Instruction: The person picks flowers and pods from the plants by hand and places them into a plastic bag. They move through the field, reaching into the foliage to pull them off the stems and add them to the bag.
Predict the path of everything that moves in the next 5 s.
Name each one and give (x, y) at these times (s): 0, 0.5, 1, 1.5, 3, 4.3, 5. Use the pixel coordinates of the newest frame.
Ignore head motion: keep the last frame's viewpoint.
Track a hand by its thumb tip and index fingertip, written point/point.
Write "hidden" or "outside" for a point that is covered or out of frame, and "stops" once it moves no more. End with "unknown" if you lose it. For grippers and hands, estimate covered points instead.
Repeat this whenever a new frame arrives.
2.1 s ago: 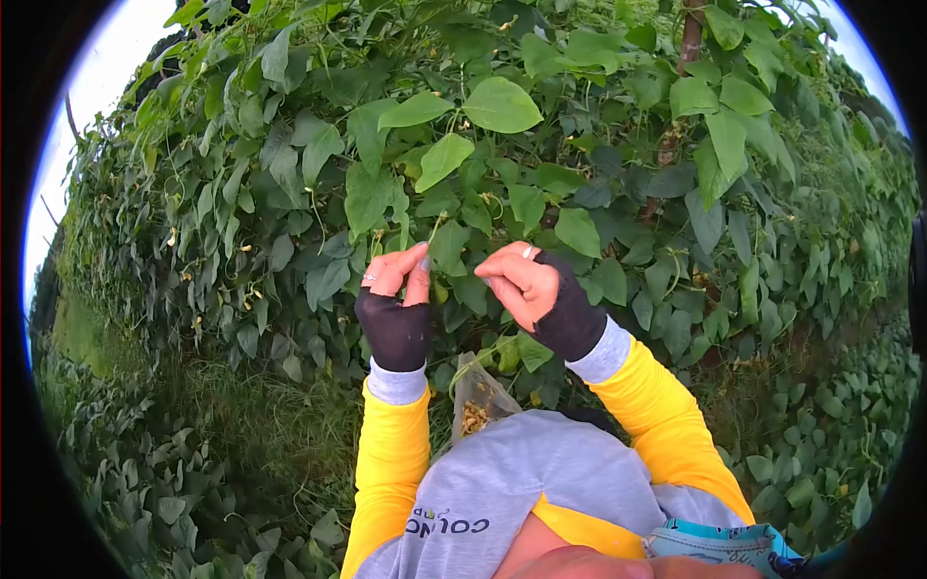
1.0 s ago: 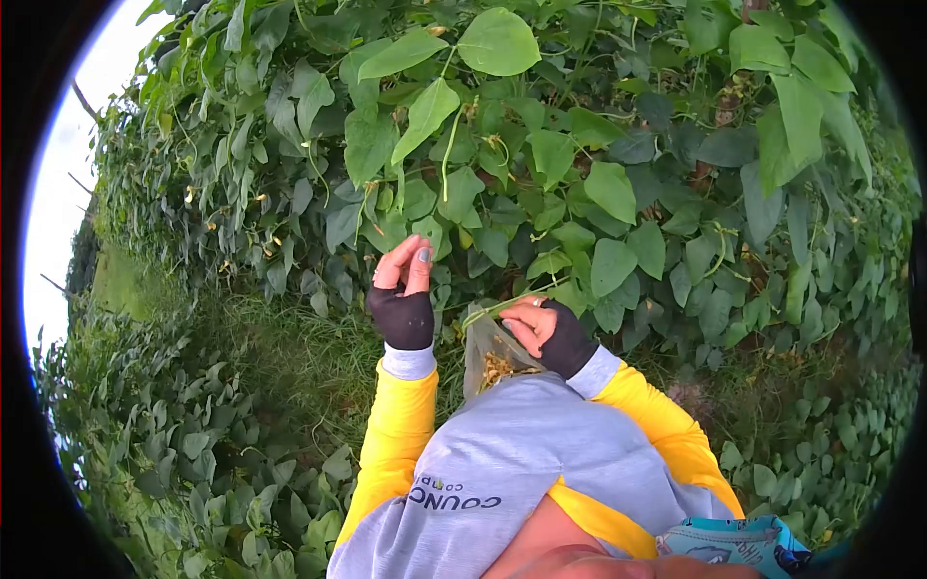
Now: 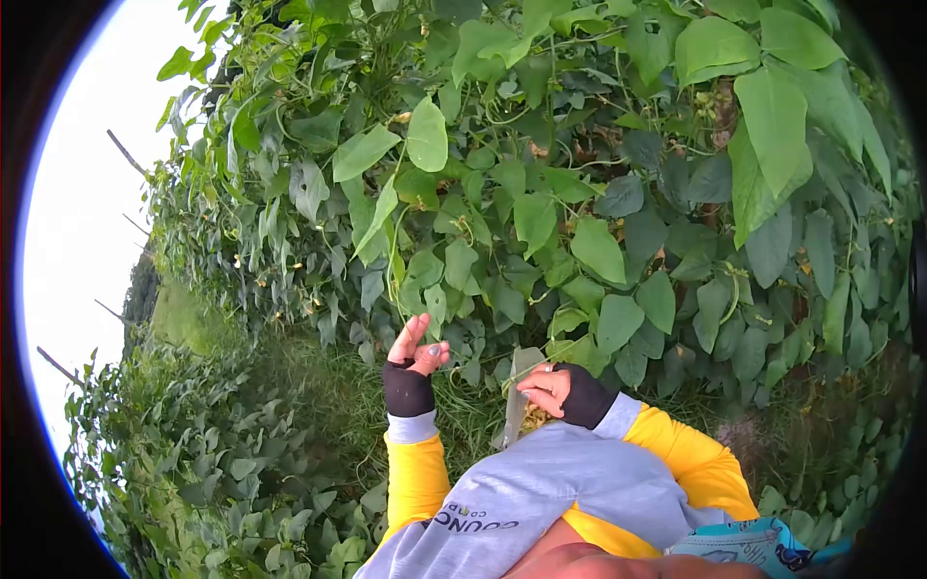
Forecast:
clear plastic bag of picked flowers: (527, 398) (527, 380) (504, 377) (461, 394) (418, 407) (437, 382) (437, 382)
left hand: (431, 347)/(418, 321) (533, 409)/(538, 400) (483, 396)/(491, 387) (416, 381)/(419, 377) (353, 381)/(356, 375) (347, 158)/(341, 132) (388, 172)/(388, 159)
right hand: (530, 395)/(523, 389) (494, 209)/(459, 191) (423, 23)/(418, 12) (304, 317)/(297, 307) (392, 142)/(399, 123) (395, 171)/(396, 143) (398, 172)/(391, 152)

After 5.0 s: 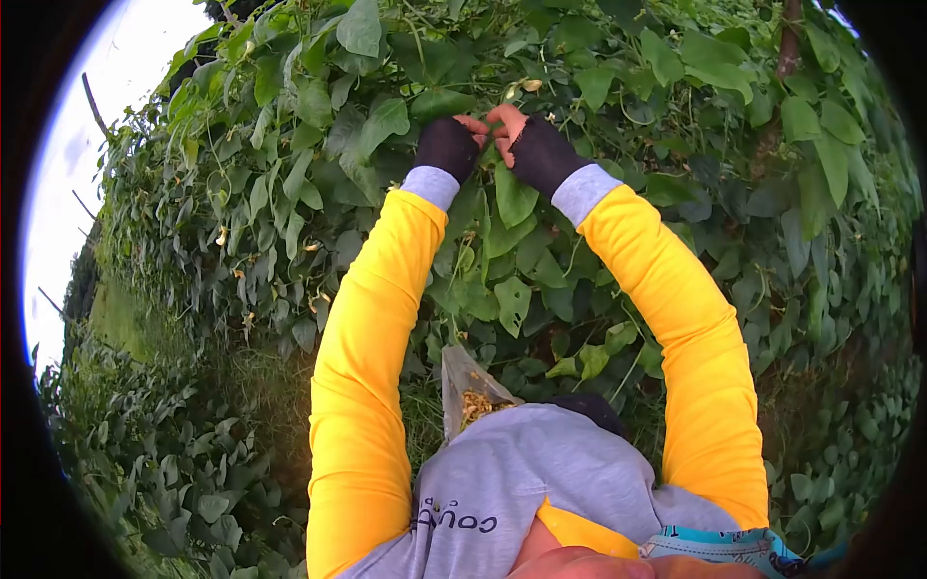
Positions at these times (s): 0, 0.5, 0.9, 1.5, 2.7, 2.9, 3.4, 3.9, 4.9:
clear plastic bag of picked flowers: (474, 394) (474, 394) (474, 394) (388, 375) (308, 376) (302, 378) (218, 363) (218, 363) (279, 356)
small pale yellow bean flower: hidden hidden hidden (285, 298) (302, 293) (306, 291) hidden hidden hidden
left hand: (484, 141)/(482, 128) (467, 164)/(470, 153) (415, 178)/(420, 167) (390, 383)/(394, 382) (324, 394)/(328, 393) (322, 399)/(324, 399) (271, 330)/(272, 321) (235, 275)/(230, 267) (305, 376)/(309, 373)
right hand: (503, 143)/(496, 119) (497, 164)/(490, 145) (498, 160)/(490, 140) (320, 290)/(314, 279) (319, 296)/(317, 286) (323, 296)/(324, 289) (322, 297)/(323, 295) (314, 308)/(310, 294) (247, 312)/(241, 304)

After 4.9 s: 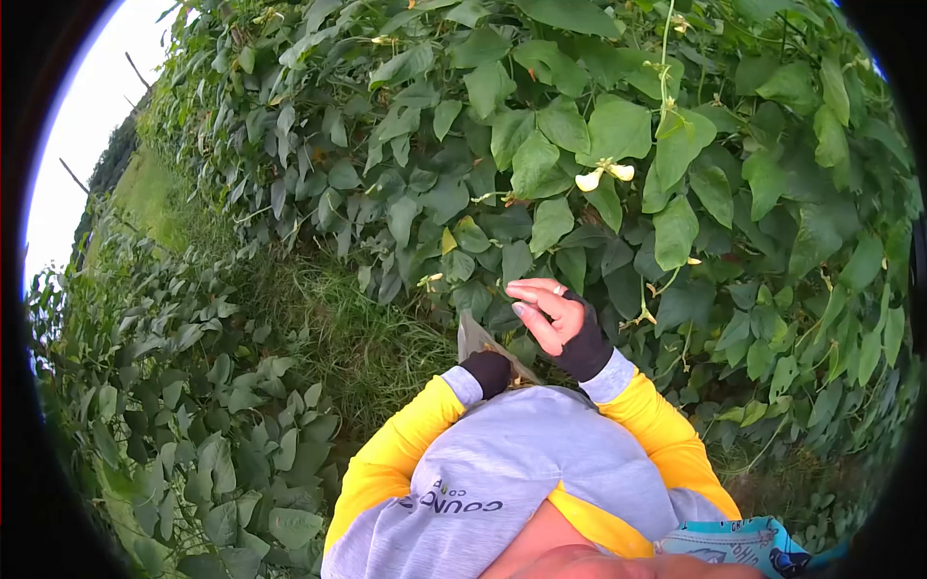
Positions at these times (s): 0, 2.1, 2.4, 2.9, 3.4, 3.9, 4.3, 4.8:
clear plastic bag of picked flowers: (488, 355) (512, 363) stops

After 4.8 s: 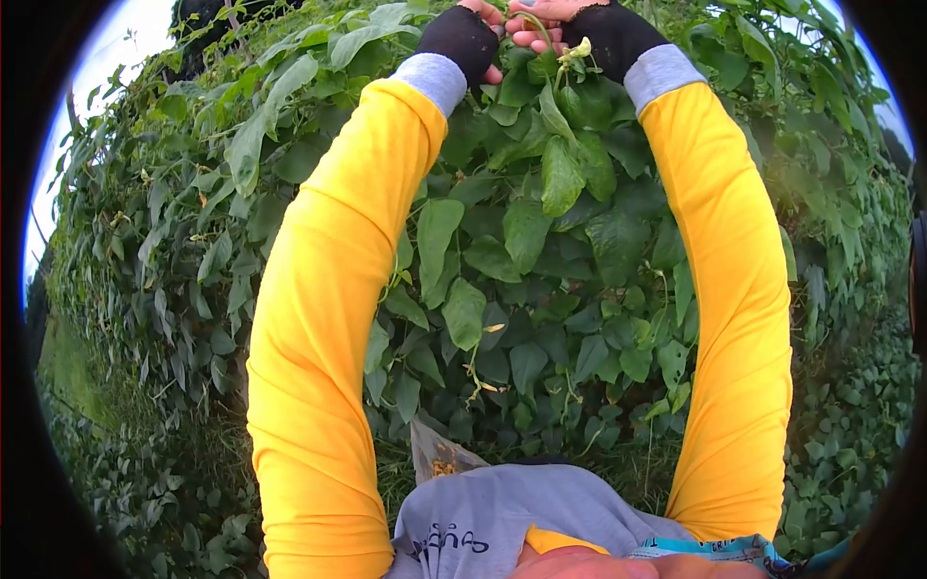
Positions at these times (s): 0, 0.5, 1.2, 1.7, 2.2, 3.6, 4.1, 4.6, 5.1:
clear plastic bag of picked flowers: (439, 455) (439, 455) (439, 455) (439, 455) (439, 455) (439, 455) (348, 474) (321, 497) (300, 469)
left hand: (511, 47)/(501, 31) (504, 41)/(498, 29) (495, 44)/(481, 35) (490, 179)/(495, 129) (268, 411)/(267, 397) (245, 436)/(248, 429) (317, 495)/(319, 490) (285, 511)/(286, 505) (267, 481)/(270, 477)
right hand: (524, 6)/(511, 10) (528, 22)/(506, 20) (503, 36)/(501, 39) (584, 111)/(573, 82) (405, 482)/(400, 479) (310, 460)/(308, 455) (244, 310)/(236, 291) (247, 195)/(245, 176) (273, 186)/(270, 163)

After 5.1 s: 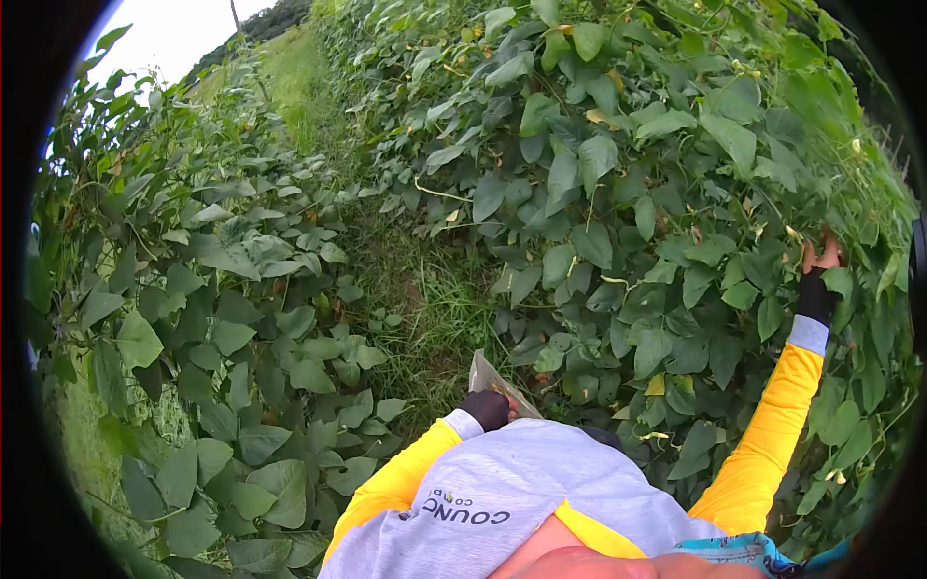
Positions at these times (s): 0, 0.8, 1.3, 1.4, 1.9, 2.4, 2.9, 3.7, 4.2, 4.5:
clear plastic bag of picked flowers: (498, 388) (536, 359) (546, 368) (546, 368) (546, 368) (546, 368) (546, 368) (546, 349) (508, 306) (474, 264)
left hand: (512, 415)/(513, 409) (535, 363)/(540, 360) (632, 254)/(641, 246) (665, 242)/(672, 235) (788, 267)/(783, 245) (775, 267)/(779, 258) (602, 348)/(605, 344) (525, 359)/(537, 360) (496, 320)/(499, 319) (473, 274)/(478, 270)
right hand: (812, 240)/(826, 224) (828, 261)/(831, 244) (751, 301)/(757, 292) (637, 329)/(642, 322) (565, 364)/(565, 363) (657, 420)/(657, 415) (701, 435)/(709, 430) (603, 270)/(605, 238) (627, 18)/outside (641, 18)/outside

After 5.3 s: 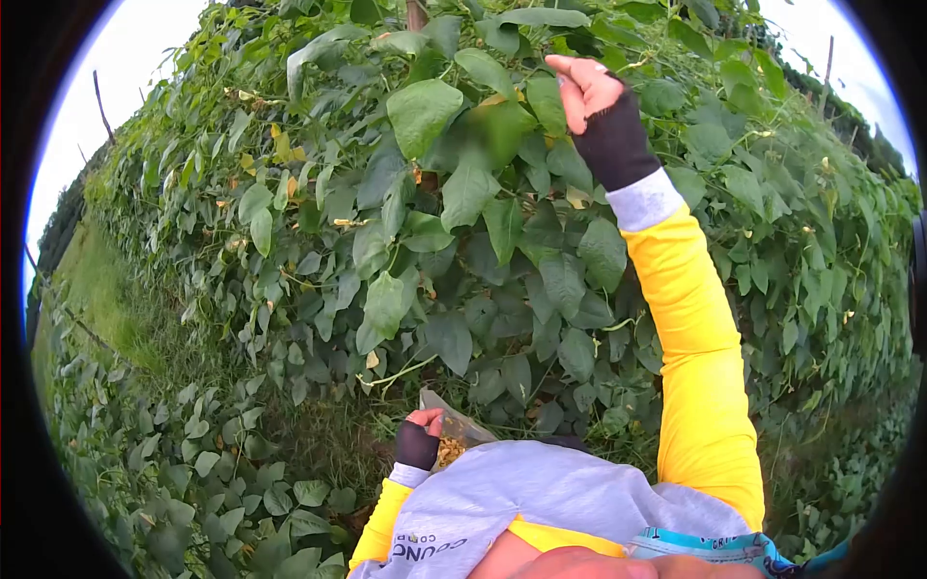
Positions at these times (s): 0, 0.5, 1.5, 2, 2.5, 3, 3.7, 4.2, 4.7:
clear plastic bag of picked flowers: (452, 430) (422, 442) (462, 430) (462, 430) (404, 393) (341, 389) (321, 388) stops
left hand: (440, 421)/(439, 414) (409, 429)/(407, 421) (428, 159)/(418, 153) (452, 318)/(448, 310) (425, 421)/(422, 416) (352, 409)/(357, 402) (224, 219)/(231, 206) (277, 100)/(273, 93) (257, 110)/(261, 106)
right hand: (560, 89)/(550, 71) (546, 52)/(546, 44) (469, 419)/(466, 414) (502, 345)/(486, 339) outside outside (282, 10)/outside (332, 414)/(337, 411) (325, 410)/(328, 405)

